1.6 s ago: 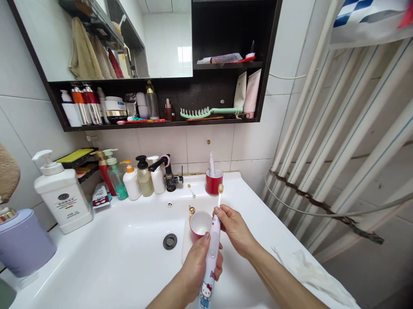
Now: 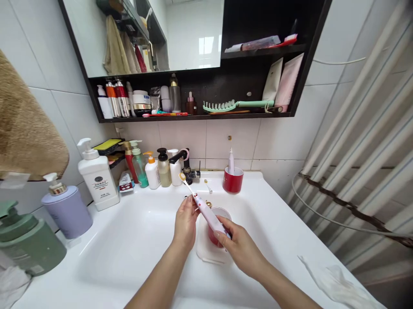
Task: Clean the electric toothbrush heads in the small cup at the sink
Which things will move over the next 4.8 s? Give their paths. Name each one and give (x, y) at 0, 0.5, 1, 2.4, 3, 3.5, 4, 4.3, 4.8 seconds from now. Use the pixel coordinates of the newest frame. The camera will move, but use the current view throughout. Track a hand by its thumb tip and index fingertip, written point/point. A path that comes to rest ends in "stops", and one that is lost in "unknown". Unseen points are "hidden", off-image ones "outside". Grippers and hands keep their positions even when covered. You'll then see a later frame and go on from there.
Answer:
Hello Kitty electric toothbrush handle: (214, 223) (217, 239) (220, 240) (216, 231) (221, 239) stops
right hand: (217, 233)/(211, 216) (215, 235)/(210, 242) (215, 235)/(212, 239) (216, 232)/(213, 239) (216, 232)/(216, 241) (216, 232)/(215, 241) (217, 232)/(215, 241) stops

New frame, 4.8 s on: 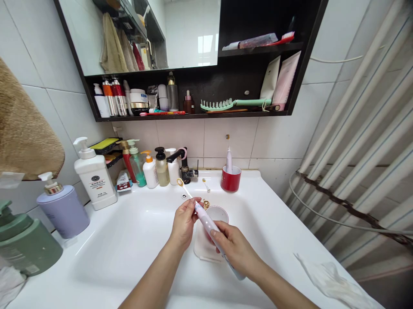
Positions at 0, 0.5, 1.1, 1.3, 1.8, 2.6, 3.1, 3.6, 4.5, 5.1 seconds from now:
Hello Kitty electric toothbrush handle: (217, 239) (218, 238) (219, 239) (220, 239) (229, 201) (237, 199) (260, 172) (252, 165) stops
pink and blue electric toothbrush handle: (229, 163) (229, 163) (229, 163) (229, 163) (229, 163) (229, 163) (229, 163) (229, 163) (223, 206) (241, 209)
red cup with gold ornament: (217, 221) (217, 221) (217, 221) (217, 221) (216, 227) (240, 220) (257, 190) (251, 182) stops
red cup with gold ornament: (230, 179) (230, 179) (230, 179) (230, 179) (230, 179) (230, 179) (230, 179) (235, 178) (216, 229) (216, 226)
white toothbrush head with yellowish bristles: (184, 187) (185, 187) (188, 184) (187, 185) (234, 151) (236, 162) (264, 144) (255, 142) stops
white toothbrush head with dark center: (228, 141) (228, 141) (228, 141) (228, 141) (228, 141) (228, 141) (228, 141) (228, 141) (235, 165) (258, 156)
left hand: (195, 199)/(200, 200) (195, 200)/(200, 199) (197, 201)/(201, 200) (197, 201)/(201, 199) (207, 214)/(207, 208) (233, 222)/(239, 221) (255, 191)/(259, 189) (240, 179)/(241, 173) (214, 236)/(219, 230) (216, 236)/(221, 225)
right hand: (212, 229)/(209, 237) (213, 229)/(210, 237) (214, 228)/(211, 237) (214, 228)/(212, 239) (230, 199)/(225, 196) (238, 201)/(231, 196) (260, 174)/(255, 172) (254, 167)/(251, 165) (226, 188)/(224, 183) (247, 186)/(241, 178)

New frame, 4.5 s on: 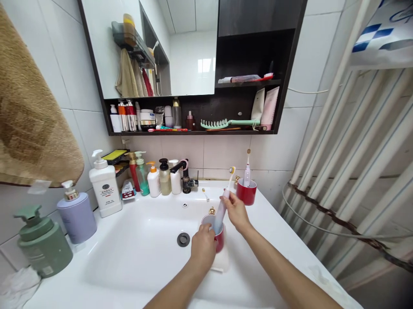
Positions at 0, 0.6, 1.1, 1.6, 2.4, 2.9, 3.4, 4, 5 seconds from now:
pink and blue electric toothbrush handle: (221, 213) (236, 215) (225, 251) (215, 243) (215, 245) (228, 232) (237, 222) (238, 220) (220, 242)
white toothbrush head with dark center: (231, 176) (249, 169) (201, 198) (188, 194) (185, 196) (192, 203) hidden hidden (199, 190)
white toothbrush head with yellow bristles: (205, 192) (205, 192) (205, 192) (205, 192) (205, 192) (205, 192) (205, 192) (211, 190) (190, 195)
left hand: (212, 242)/(218, 236) (214, 241)/(219, 231) (203, 211)/(211, 214) (195, 205)/(196, 206) (192, 205)/(193, 206) (188, 197)/(191, 198) unknown
right hand: (223, 197)/(221, 193) (240, 194)/(235, 188) (216, 219)/(210, 231) (208, 232)/(208, 240) (206, 234)/(206, 240) (220, 222)/(218, 228) (230, 209)/(226, 213) (232, 208)/(227, 209) (213, 232)/(210, 236)

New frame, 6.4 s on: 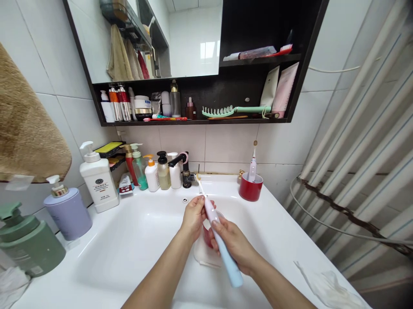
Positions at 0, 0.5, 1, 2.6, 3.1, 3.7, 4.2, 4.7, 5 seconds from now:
Hello Kitty electric toothbrush handle: (252, 172) (252, 172) (252, 172) (252, 172) (252, 172) (252, 174) (238, 207) (211, 217) (209, 217)
pink and blue electric toothbrush handle: (222, 242) (212, 209) (223, 186) hidden (227, 168) stops
red cup with gold ornament: (250, 188) (250, 188) (250, 188) (250, 188) (250, 188) (250, 188) (231, 225) (214, 234) (213, 236)
red cup with gold ornament: (210, 233) (215, 235) (222, 204) hidden (225, 183) stops
white toothbrush head with yellowish bristles: (254, 148) (254, 148) (254, 148) (254, 148) (254, 148) (255, 149) (247, 173) (206, 182) (204, 182)
white toothbrush head with yellow bristles: (201, 184) (212, 167) (225, 156) hidden (229, 146) stops
left hand: (204, 197)/(206, 200) (212, 238)/(214, 232) (222, 205)/(222, 201) unknown
right hand: (215, 218)/(213, 228) (209, 198)/(210, 199) (220, 184)/(219, 187) unknown

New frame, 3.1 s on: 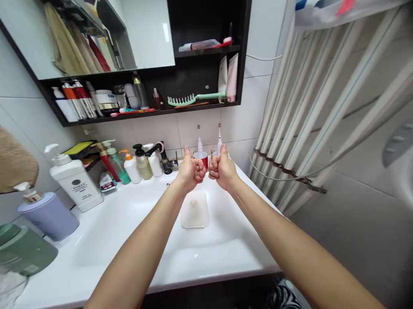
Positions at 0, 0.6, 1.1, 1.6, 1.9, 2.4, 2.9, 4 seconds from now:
Hello Kitty electric toothbrush handle: (219, 149) (219, 150) (208, 178) (188, 190) (187, 190) (192, 164) (199, 210) (187, 203)
red cup with gold ornament: (215, 162) (217, 162) (203, 191) (191, 201) (190, 201) (190, 195) stops
white toothbrush head with yellowish bristles: (219, 130) (219, 130) (212, 150) (181, 162) (179, 163) (196, 134) (207, 162) (192, 168)
left hand: (186, 146)/(199, 166) (194, 196)/(196, 206) (190, 197)/(190, 195) (187, 196)/(184, 186) (185, 193)/(183, 186) (179, 187)/(179, 180) (195, 193)/(207, 203) (182, 186)/(191, 195)
right hand: (223, 145)/(217, 165) (217, 160)/(219, 157) (206, 192)/(205, 189) (193, 205)/(194, 205) (189, 187)/(189, 181) (189, 161)/(188, 157) (205, 170)/(201, 174) (192, 174)/(192, 172)

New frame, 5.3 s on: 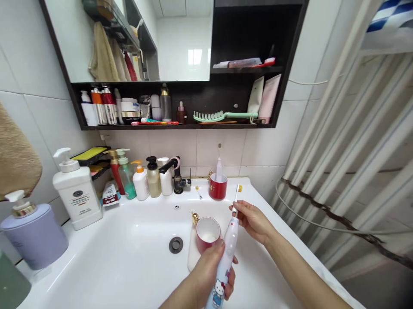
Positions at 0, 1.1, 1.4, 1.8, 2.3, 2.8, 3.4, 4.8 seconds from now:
Hello Kitty electric toothbrush handle: (225, 263) (227, 266) (229, 265) (229, 266) (223, 265) (222, 258) (225, 260) (258, 183)
red cup with gold ornament: (208, 235) (208, 235) (208, 235) (208, 235) (208, 235) (208, 235) (208, 235) (258, 204)
white toothbrush head with dark center: (238, 194) (240, 194) (239, 195) (239, 195) (233, 194) (237, 195) (237, 194) (259, 154)
left hand: (219, 237)/(235, 260) (223, 239)/(237, 258) (224, 240)/(238, 259) (221, 239)/(236, 259) (212, 232)/(233, 253) (221, 238)/(226, 254) (220, 236)/(228, 252) (253, 204)/(257, 201)
right hand: (233, 204)/(234, 207) (235, 202)/(239, 211) (233, 203)/(238, 212) (232, 204)/(236, 213) (230, 205)/(228, 211) (228, 206)/(228, 215) (229, 205)/(226, 215) (252, 174)/(248, 177)

